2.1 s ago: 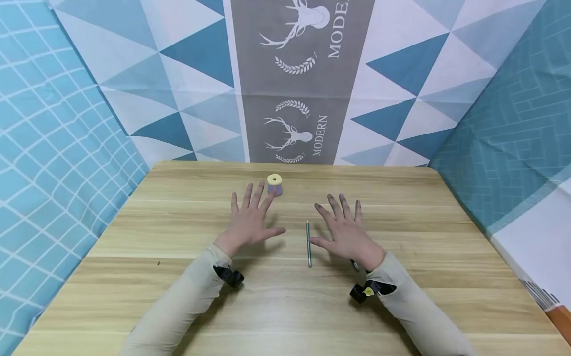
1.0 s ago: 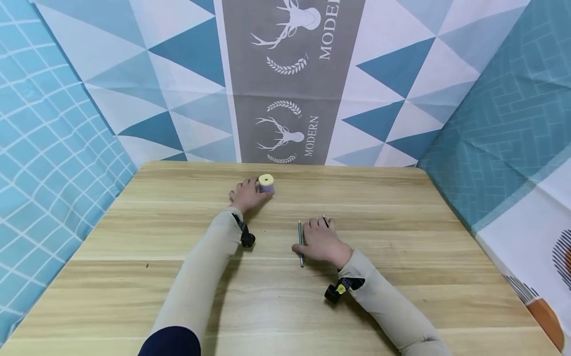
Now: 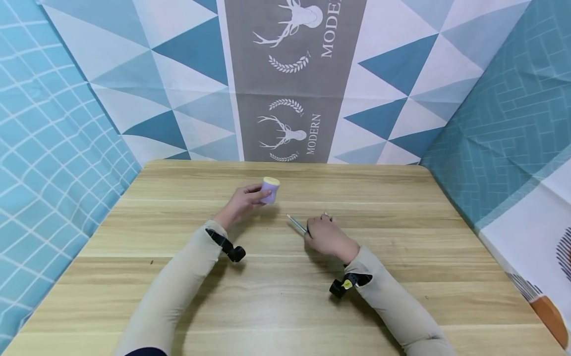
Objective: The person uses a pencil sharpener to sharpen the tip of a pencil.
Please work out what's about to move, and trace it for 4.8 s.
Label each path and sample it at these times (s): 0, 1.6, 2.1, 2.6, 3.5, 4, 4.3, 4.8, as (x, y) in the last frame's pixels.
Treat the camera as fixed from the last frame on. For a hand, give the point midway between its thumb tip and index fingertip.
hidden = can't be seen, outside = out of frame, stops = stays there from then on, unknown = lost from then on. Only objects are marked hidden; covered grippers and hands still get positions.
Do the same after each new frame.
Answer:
purple pencil sharpener with yellow lid: (269, 190) (273, 227) (274, 233) stops
left hand: (262, 190) (269, 222) (272, 229) stops
right hand: (303, 236) (301, 228) (293, 236) (291, 237) stops

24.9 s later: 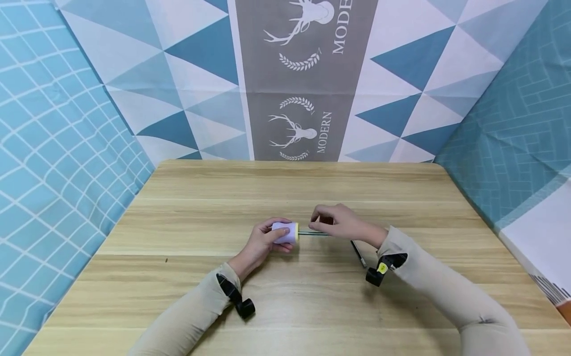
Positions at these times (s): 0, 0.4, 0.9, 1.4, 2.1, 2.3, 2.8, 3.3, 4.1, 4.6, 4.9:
right hand: (306, 229) (307, 235) (303, 235) (300, 239) (304, 236) (304, 235) (306, 230) (303, 234) (302, 239) (301, 238) (304, 232)

